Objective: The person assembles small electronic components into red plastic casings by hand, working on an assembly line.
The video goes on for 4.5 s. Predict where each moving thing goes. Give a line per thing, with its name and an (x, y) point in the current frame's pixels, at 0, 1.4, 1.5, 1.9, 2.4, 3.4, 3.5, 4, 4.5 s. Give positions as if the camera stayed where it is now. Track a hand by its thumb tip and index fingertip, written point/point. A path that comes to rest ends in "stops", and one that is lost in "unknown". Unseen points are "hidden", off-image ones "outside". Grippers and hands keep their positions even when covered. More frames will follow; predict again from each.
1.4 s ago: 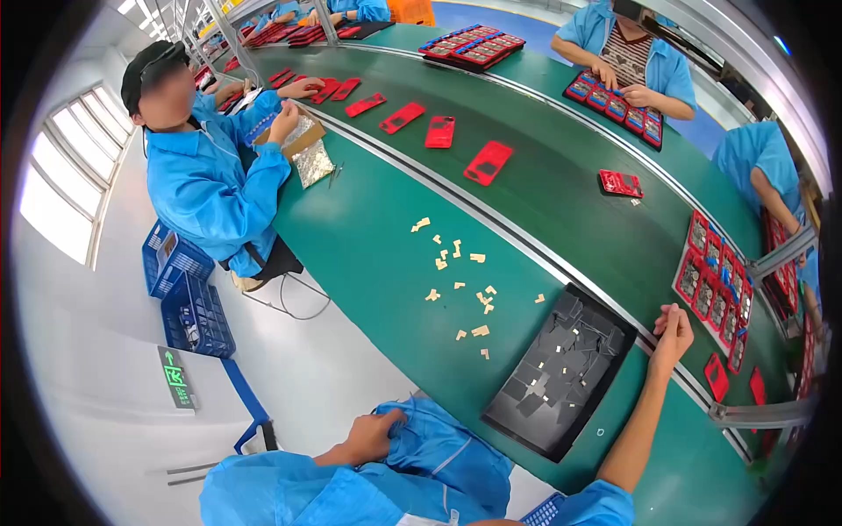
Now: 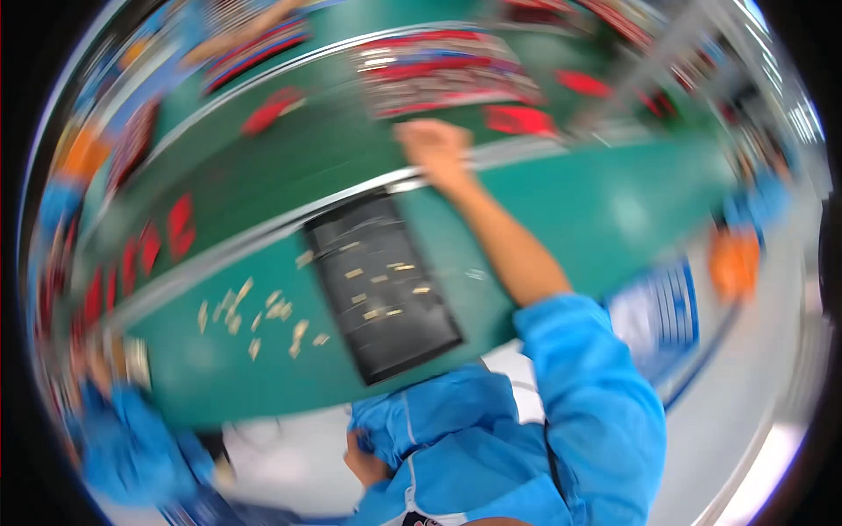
blue coiled wrist strap: hidden hidden hidden hidden hidden hidden (359, 494) (315, 438) (386, 427)
left hand: (382, 431)/(367, 429) (367, 421)/(362, 414) (367, 420)/(361, 414) (363, 415)/(357, 410) (362, 415)/(355, 409) (399, 464)/(392, 446) (385, 470)/(381, 454) (334, 430)/(339, 420) (435, 446)/(420, 412)
right hand: (417, 130)/(417, 131) (447, 216)/(449, 221) (445, 222)/(447, 225) (442, 229)/(442, 232) (448, 227)/(448, 232) (521, 224)/(508, 237) (508, 226)/(497, 241) (474, 304)/(469, 306) (389, 425)/(369, 413)

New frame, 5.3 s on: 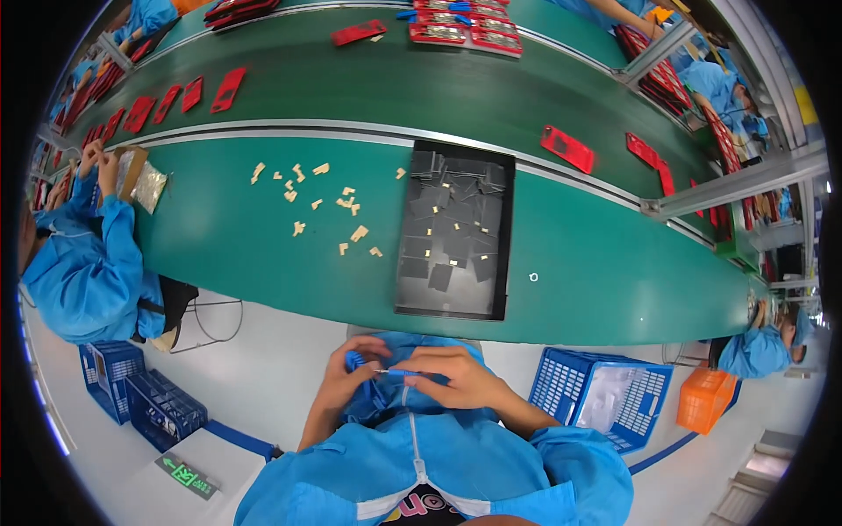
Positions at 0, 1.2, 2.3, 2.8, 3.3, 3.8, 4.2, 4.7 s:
blue coiled wrist strap: (375, 367) (364, 378) (315, 360) (293, 359) (310, 369) (244, 420) (315, 435) (373, 415)
left hand: (379, 368)/(382, 346) (361, 377)/(355, 371) (314, 348)/(326, 333) (259, 336)/(279, 351) (301, 342)/(312, 349) (226, 395)/(244, 404) (292, 420)/(306, 421) (372, 433)/(365, 410)
right hand: (410, 383)/(398, 372) (419, 377)/(409, 368) (313, 344)/(298, 312) (331, 376)/(321, 337) (313, 358)/(309, 312) (329, 400)/(318, 385) (356, 403)/(353, 398) (336, 405)/(330, 404)

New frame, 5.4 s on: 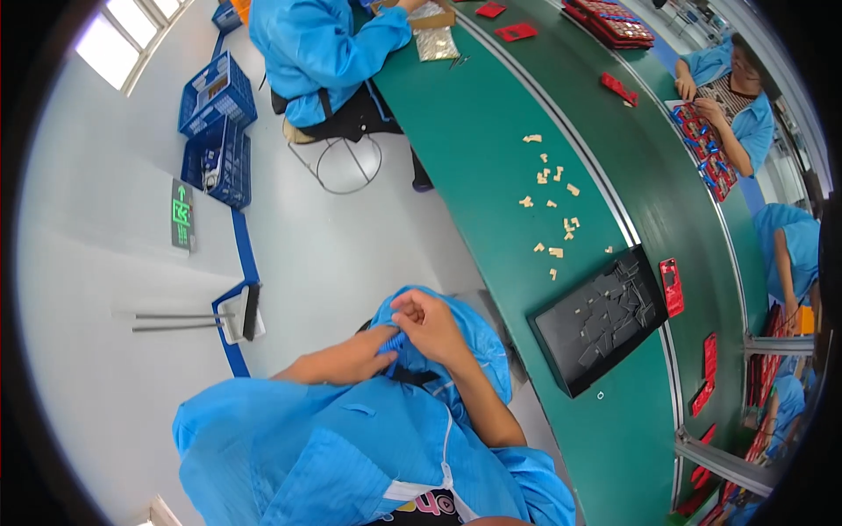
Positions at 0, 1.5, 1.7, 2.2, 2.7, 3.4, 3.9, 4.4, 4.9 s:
red plastic casing: (710, 358) (710, 358) (710, 358) (710, 358) (710, 358) (710, 358) (710, 358) (710, 358) (697, 306)
left hand: (391, 358)/(401, 340) (400, 348)/(386, 346) (382, 363)/(375, 346) (403, 351)/(410, 348) (418, 338)/(424, 335) (372, 348)/(382, 336) (403, 311)/(389, 309) (390, 337)/(386, 325) (379, 347)/(383, 333)

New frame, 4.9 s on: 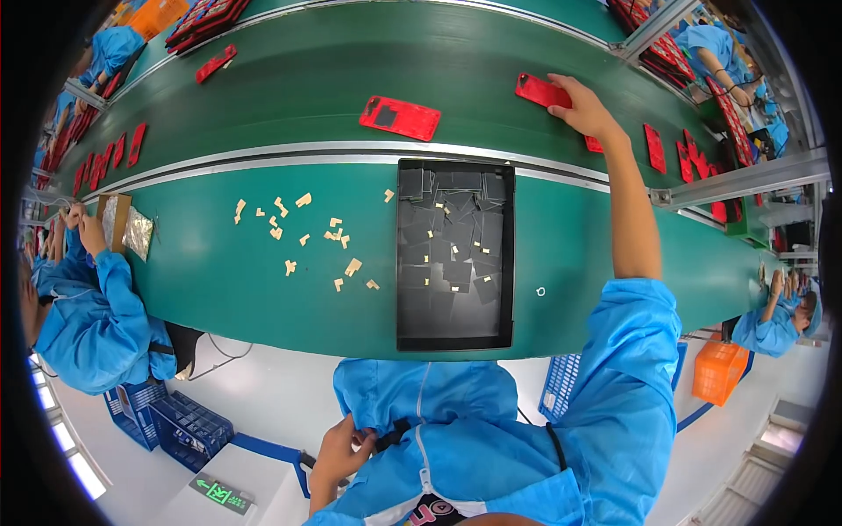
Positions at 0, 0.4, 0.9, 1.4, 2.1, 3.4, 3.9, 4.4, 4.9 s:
red plastic casing: (542, 92) (533, 109) (429, 170) (411, 54) (423, 65) (400, 55) (428, 34) (371, 36) (382, 41)
flat black rectangular component: hidden hidden hidden hidden (529, 199) hidden hidden hidden (532, 110)
left hand: (373, 438)/(364, 429) (369, 423)/(364, 423) (419, 172)/(422, 159) (398, 51)/(405, 42) (389, 58)/(413, 52) (366, 42)/(377, 15) (418, 52)/(408, 25) (353, 52)/(345, 31) (358, 48)/(364, 34)
right hand: (550, 109)/(552, 76) (539, 139)/(548, 90) (441, 218)/(457, 131) (473, 225)/(463, 213) (534, 208)/(528, 192) (505, 210)/(496, 198) (484, 195)/(486, 193) (400, 193)/(385, 150) (497, 105)/(506, 63)

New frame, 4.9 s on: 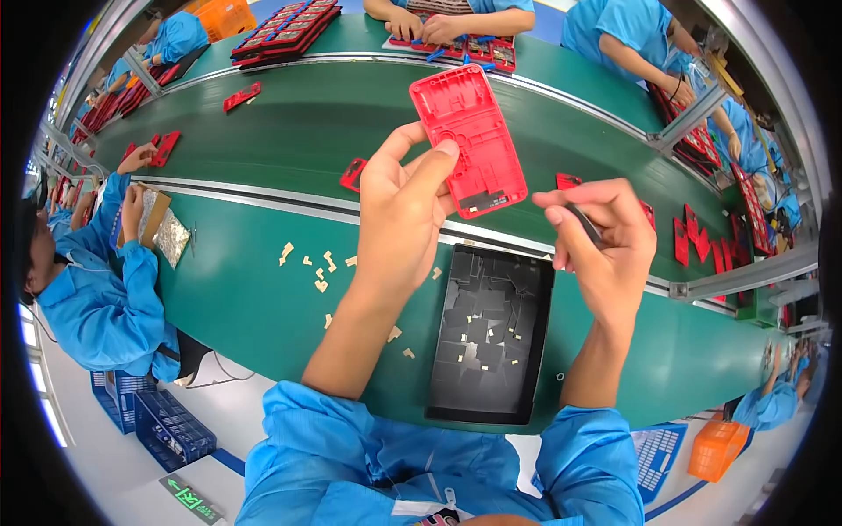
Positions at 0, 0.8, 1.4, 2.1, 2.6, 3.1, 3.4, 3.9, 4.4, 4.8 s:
red plastic casing: (468, 141) (486, 141) (525, 156) (530, 165) (526, 157) (538, 169) (503, 170) (524, 193) (526, 198) (518, 203)
flat black rectangular component: (584, 224) (561, 222) (556, 205) (566, 192) (550, 183) (554, 200) (525, 203) (537, 230) (534, 231) hidden
left hand: (446, 143)/(449, 125) (483, 168)/(469, 125) (511, 188)/(512, 150) (533, 204)/(531, 166) (537, 201)/(527, 157) (543, 207)/(535, 153) (523, 204)/(519, 148) (536, 232)/(540, 177) (536, 228)/(542, 179) (428, 127)/(409, 98)
right hand: (555, 215)/(569, 176) (560, 237)/(577, 214) (572, 213)/(582, 185) (583, 199)/(588, 182) (560, 201)/(568, 174) (567, 208)/(566, 200) (535, 213)/(545, 213) (547, 231)/(557, 242) (537, 224)/(555, 242) (580, 187)/(586, 201)

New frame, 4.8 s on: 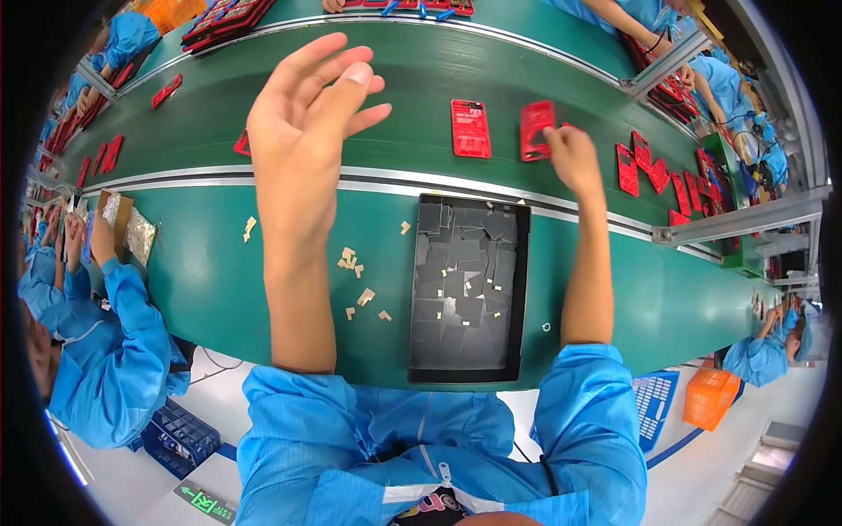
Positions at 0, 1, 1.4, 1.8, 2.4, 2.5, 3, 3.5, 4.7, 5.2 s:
red plastic casing: (537, 130) (421, 118) (396, 107) (424, 101) (482, 100) (474, 99) (485, 90) (481, 99) (481, 101) (436, 111)
flat black rectangular component: hidden hidden hidden (516, 174) (535, 124) (534, 122) (518, 125) (511, 128) (517, 134) (480, 139)
left hand: (365, 64)/(348, 42) (431, 90)/(417, 71) (397, 85)/(382, 70) (381, 71)/(403, 67) (459, 120)/(443, 78) (461, 117)/(446, 72) (466, 118)/(451, 73) (469, 125)/(449, 81) (480, 139)/(447, 85) (478, 137)/(441, 85)
right hand: (545, 127)/(553, 142) (460, 166)/(484, 128) (478, 261)/(481, 249) (516, 186)/(529, 166) (548, 138)/(562, 122) (546, 142)/(559, 125) (537, 144)/(551, 118) (527, 148)/(542, 126) (523, 154)/(551, 127) (496, 164)/(511, 139)

